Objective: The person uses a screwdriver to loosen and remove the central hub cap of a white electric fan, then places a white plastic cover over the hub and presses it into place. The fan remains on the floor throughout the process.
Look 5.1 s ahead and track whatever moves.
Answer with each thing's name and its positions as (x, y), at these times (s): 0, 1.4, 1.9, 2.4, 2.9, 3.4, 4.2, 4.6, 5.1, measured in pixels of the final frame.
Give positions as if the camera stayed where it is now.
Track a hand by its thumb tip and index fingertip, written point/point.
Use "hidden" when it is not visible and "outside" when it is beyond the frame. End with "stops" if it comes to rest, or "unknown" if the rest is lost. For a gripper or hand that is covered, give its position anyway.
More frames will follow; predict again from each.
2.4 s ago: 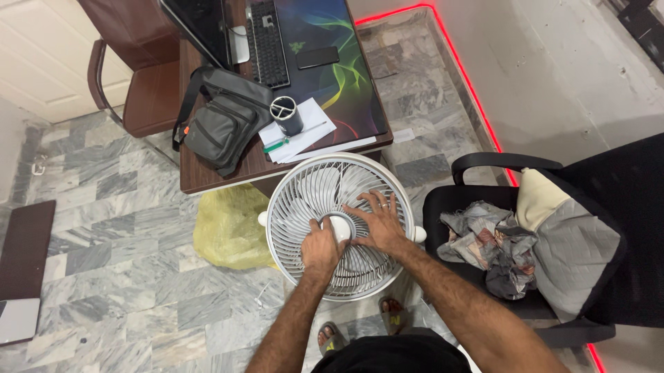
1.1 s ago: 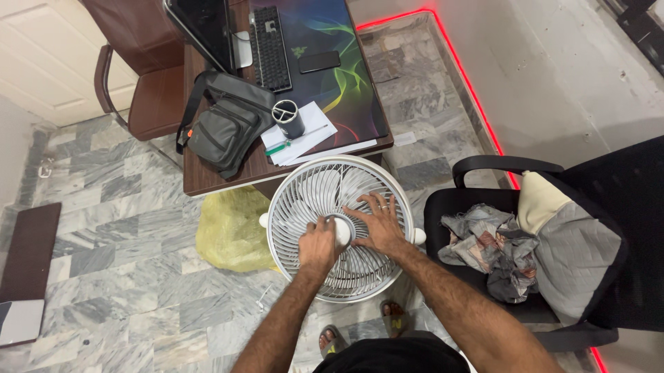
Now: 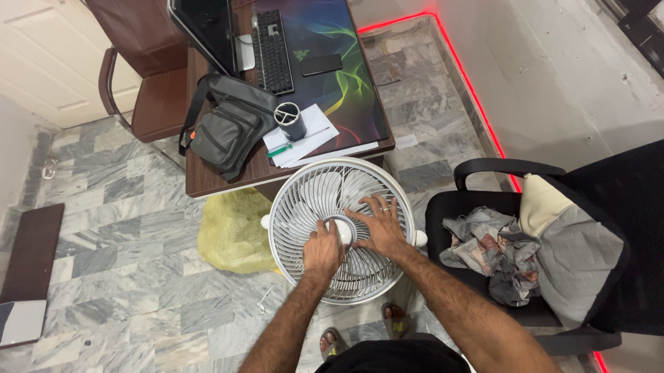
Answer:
left hand: (345, 247)/(330, 220) (329, 259)/(342, 226) (340, 241)/(332, 223) (328, 246)/(343, 227) (346, 240)/(330, 224) (330, 251)/(344, 235) (344, 245)/(330, 226) (328, 249)/(344, 236) (347, 241)/(328, 226)
right hand: (355, 249)/(347, 212) (347, 241)/(346, 214) (347, 235)/(346, 213) (350, 234)/(345, 213) (350, 236)/(346, 214) (366, 228)/(345, 213) stops

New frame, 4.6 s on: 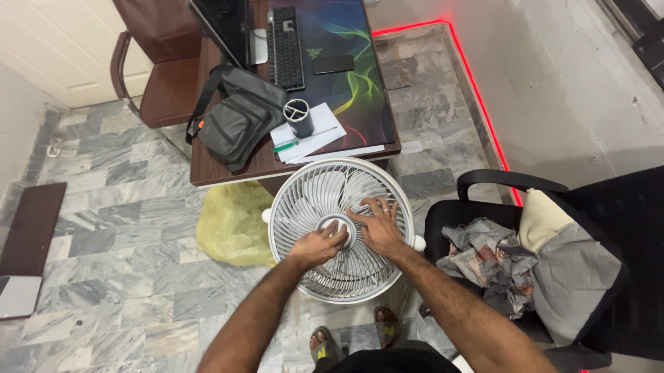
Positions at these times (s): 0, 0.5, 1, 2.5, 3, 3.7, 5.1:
left hand: (328, 247)/(345, 235) (347, 240)/(330, 224) (341, 243)/(334, 221) (351, 244)/(328, 226) (350, 238)/(318, 233) (337, 237)/(337, 221) (350, 238)/(318, 234)

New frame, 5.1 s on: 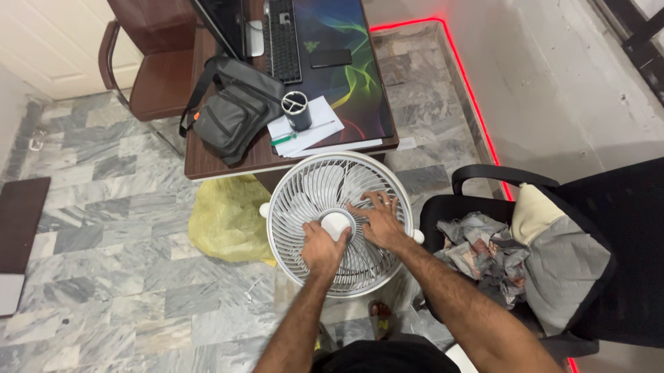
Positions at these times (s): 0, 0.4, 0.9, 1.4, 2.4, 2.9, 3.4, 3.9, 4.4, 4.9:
round white fan hub cap: (335, 226) (336, 226) (337, 228) (338, 228) (338, 229) (338, 227) (337, 228) (337, 230) (334, 232) (319, 240)
left hand: (350, 230)/(317, 227) (352, 235)/(321, 224) (349, 240)/(326, 223) (343, 246)/(331, 221) (355, 233)/(319, 223) (353, 236)/(328, 222) (345, 245)/(330, 218) (345, 244)/(332, 218) (341, 238)/(326, 215) (312, 230)/(307, 220)
right hand: (368, 229)/(348, 207) (370, 230)/(348, 209) (370, 232)/(347, 210) (370, 230)/(347, 210) (370, 232)/(348, 211) (368, 233)/(347, 209) (368, 231)/(346, 210) (369, 232)/(346, 209) (368, 227)/(357, 201) (350, 226)/(367, 204)

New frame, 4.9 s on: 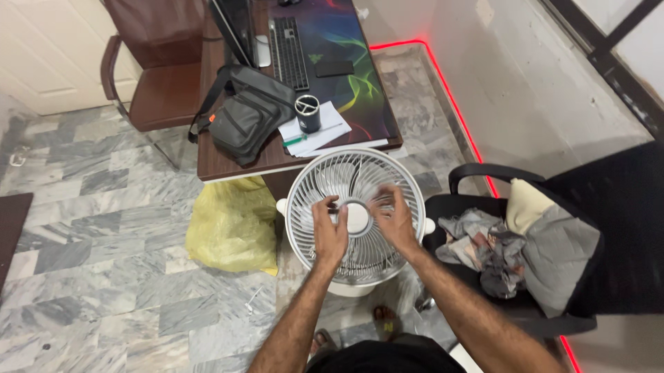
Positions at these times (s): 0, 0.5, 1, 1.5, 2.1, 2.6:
left hand: (343, 210)/(336, 202) (344, 210)/(357, 203) (357, 249)/(364, 217) (331, 256)/(353, 226) (298, 223)/(311, 280) (311, 221)/(317, 274)
right hand: (376, 207)/(390, 186) (356, 225)/(364, 197) (384, 226)/(354, 214) (375, 244)/(370, 230) (462, 244)/(424, 317) (444, 247)/(415, 311)

